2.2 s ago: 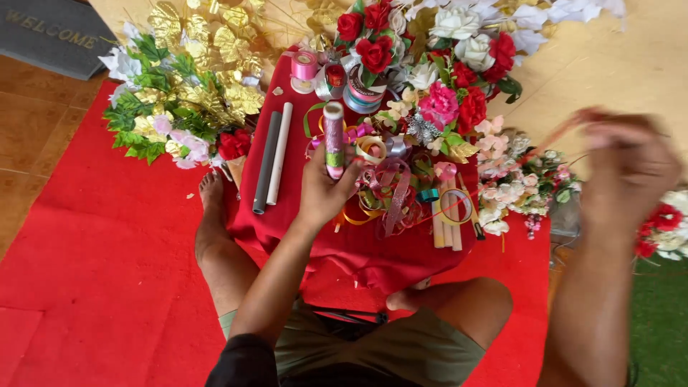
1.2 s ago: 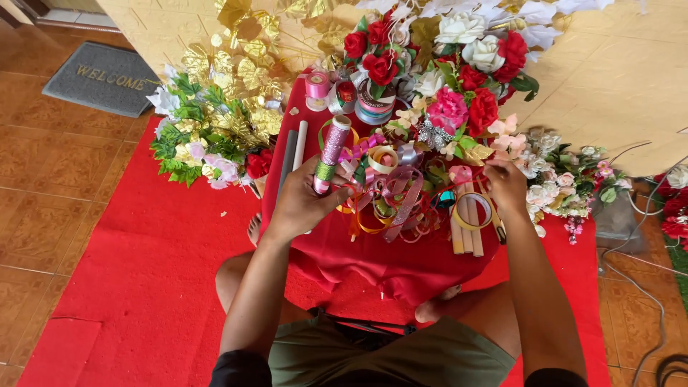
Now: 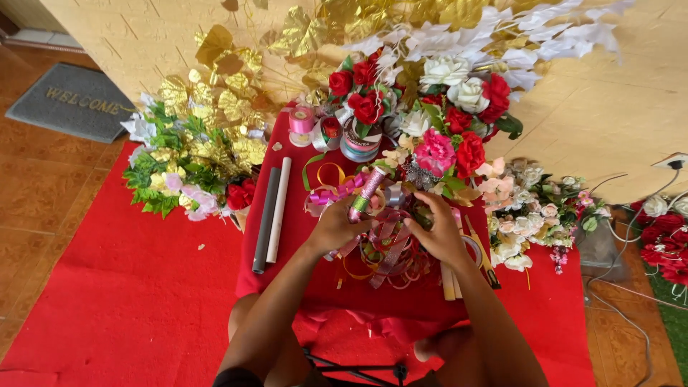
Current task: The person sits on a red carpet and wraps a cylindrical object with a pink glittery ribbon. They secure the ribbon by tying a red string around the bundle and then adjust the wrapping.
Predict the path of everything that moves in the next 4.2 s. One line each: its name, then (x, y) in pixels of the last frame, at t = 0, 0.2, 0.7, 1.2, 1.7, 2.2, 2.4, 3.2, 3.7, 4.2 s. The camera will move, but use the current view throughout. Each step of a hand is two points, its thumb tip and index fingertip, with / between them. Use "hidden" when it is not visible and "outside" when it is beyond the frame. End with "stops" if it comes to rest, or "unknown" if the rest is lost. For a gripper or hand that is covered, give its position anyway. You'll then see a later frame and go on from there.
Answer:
tube wrapped in pink glittery ribbon: (360, 203) (361, 216) (354, 224) (380, 234) (384, 248) (374, 251) (367, 247) (369, 249) stops
red string: (401, 224) (388, 222) (396, 223) (398, 219) (399, 215) (400, 211) (406, 210) (396, 213) (381, 225) (386, 220)
left hand: (374, 225)/(370, 213) (381, 237)/(375, 226) (375, 231)/(368, 227) (382, 244)/(382, 236) (392, 249)/(391, 238) (384, 240)/(384, 231) (377, 237)/(375, 227) (364, 231)/(372, 225) (375, 245)/(379, 224) (381, 244)/(384, 229)
right hand: (407, 218)/(414, 194) (381, 230)/(381, 207) (402, 225)/(399, 228) (407, 219)/(400, 207) (400, 229)/(399, 219) (413, 218)/(403, 210) (408, 220)/(409, 205) (394, 229)/(384, 218) (384, 234)/(376, 229) (386, 231)/(382, 226)

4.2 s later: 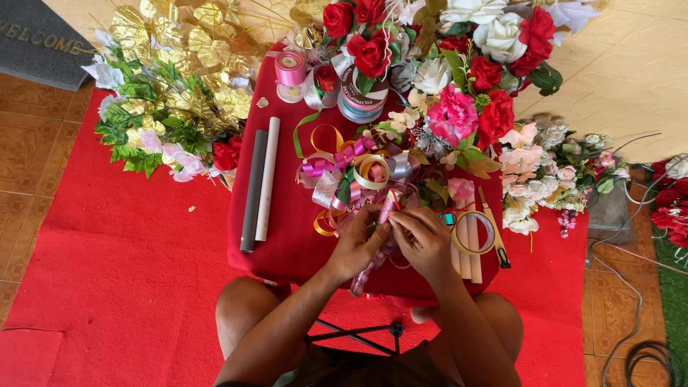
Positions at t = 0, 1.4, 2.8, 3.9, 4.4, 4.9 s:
tube wrapped in pink glittery ribbon: (377, 238) (385, 242) (386, 247) (379, 238) (363, 228) (357, 229)
red string: (393, 204) (408, 208) (406, 214) (400, 217) (379, 202) (373, 229)
left hand: (386, 229)/(389, 210) (392, 242)/(395, 219) (394, 245)/(401, 220) (386, 242)/(388, 209) (371, 220)/(370, 197) (365, 222)/(361, 199)
right hand: (393, 217)/(388, 213) (418, 208)/(425, 193) (416, 202)/(426, 186) (416, 203)/(430, 182) (382, 237)/(390, 209) (383, 235)/(382, 230)

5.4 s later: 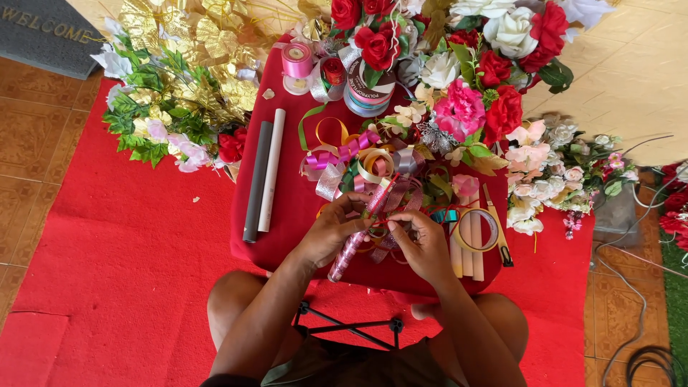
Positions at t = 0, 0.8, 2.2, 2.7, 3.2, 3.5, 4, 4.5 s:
tube wrapped in pink glittery ribbon: (361, 227) (360, 232) (348, 239) (353, 230) (348, 220) (354, 222) (365, 232) (367, 248)
red string: (380, 221) (385, 223) (364, 236) (377, 227) (368, 232) (373, 228) (375, 225) (379, 244)
left hand: (371, 222)/(370, 197) (365, 243)/(372, 218) (364, 252)/(367, 231) (362, 240)/(362, 223) (362, 228)/(356, 211) (363, 223)/(356, 204) (373, 232)/(370, 214) (374, 257)/(375, 235)
right hand: (392, 224)/(390, 220) (385, 228)/(381, 224) (370, 243)/(366, 240) (394, 236)/(388, 230) (383, 251)/(377, 252) (390, 248)/(387, 253) (384, 234)/(379, 233) (391, 232)/(392, 236)

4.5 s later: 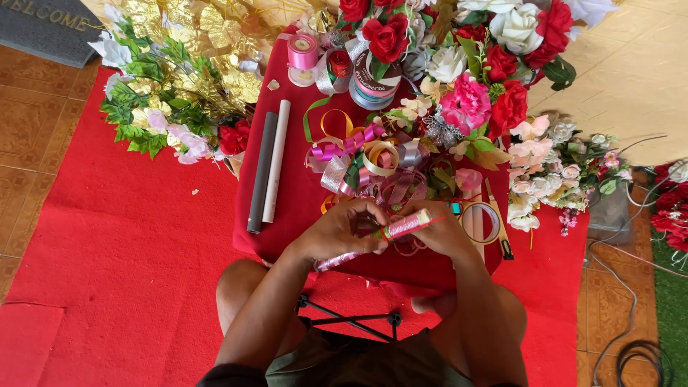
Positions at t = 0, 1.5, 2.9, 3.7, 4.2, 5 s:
tube wrapped in pink glittery ribbon: (376, 236) (369, 211) (375, 216) (384, 215) stops
red string: (387, 233) (394, 210) stops
left hand: (383, 245)/(384, 224) (375, 220)/(378, 203) (386, 217)/(382, 203) (390, 209)/(387, 198) stops
right hand: (398, 222)/(399, 226) (412, 217)/(410, 214) (401, 218)/(395, 217) (400, 218)/(400, 208) (396, 217)/(396, 210) (405, 211)/(400, 212)

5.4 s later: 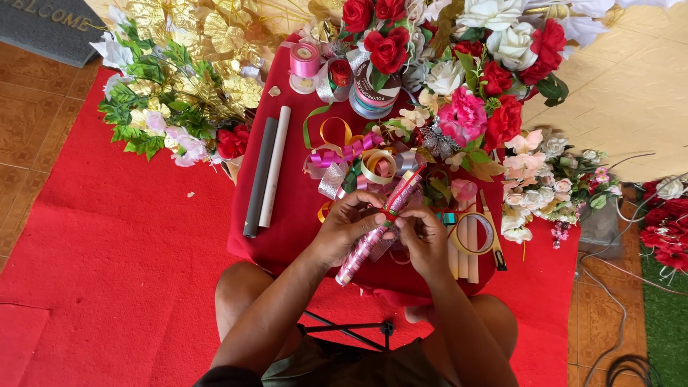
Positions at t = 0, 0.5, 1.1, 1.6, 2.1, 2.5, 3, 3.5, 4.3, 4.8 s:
tube wrapped in pink glittery ribbon: (381, 225) (380, 223) (371, 220) (369, 213) (368, 210) (372, 217) (374, 236) (369, 225) (374, 222) (368, 215)
red string: (388, 215) (388, 213) (380, 210) (378, 206) (379, 209) (384, 215) (380, 232) (379, 218) (385, 211) (375, 205)
left hand: (385, 218)/(382, 207) (384, 217)/(380, 206) (378, 215)/(373, 199) (380, 220)/(370, 196) (382, 218)/(372, 194) (379, 227)/(372, 201) (377, 246)/(377, 219) (371, 227)/(374, 207) (373, 215)/(381, 202) (373, 210)/(374, 196)
right hand: (399, 221)/(400, 216) (398, 224)/(397, 218) (388, 219)/(387, 216) (387, 218)/(385, 214) (389, 214)/(386, 210) (400, 220)/(394, 218) (409, 217)/(405, 221) (410, 210)/(404, 211) (403, 211)/(397, 209) (386, 227)/(378, 226)

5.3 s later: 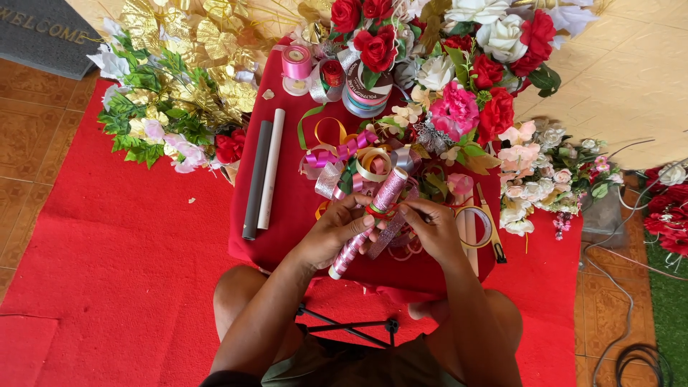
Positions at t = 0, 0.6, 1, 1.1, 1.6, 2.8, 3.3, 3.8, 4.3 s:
tube wrapped in pink glittery ribbon: (371, 221) (369, 223) (373, 227) (373, 227) (366, 252) (354, 212) (358, 205) (366, 221) (358, 217)
red string: (378, 213) (376, 213) (379, 218) (378, 221) (382, 246) (370, 207) (367, 200) (374, 215) (376, 213)
left hand: (371, 218)/(377, 206) (368, 218)/(379, 209) (372, 223)/(383, 213) (372, 226)/(382, 216) (376, 264)/(377, 244) (361, 217)/(362, 202) (363, 213)/(361, 189) (380, 230)/(384, 209) (376, 224)/(372, 201)
right hand: (402, 206)/(393, 203) (387, 217)/(381, 228) (387, 221)/(383, 231) (391, 216)/(386, 225) (388, 213)/(388, 219) (379, 229)/(375, 226) (377, 227)/(369, 220) (390, 223)/(383, 219) (389, 217)/(386, 217)

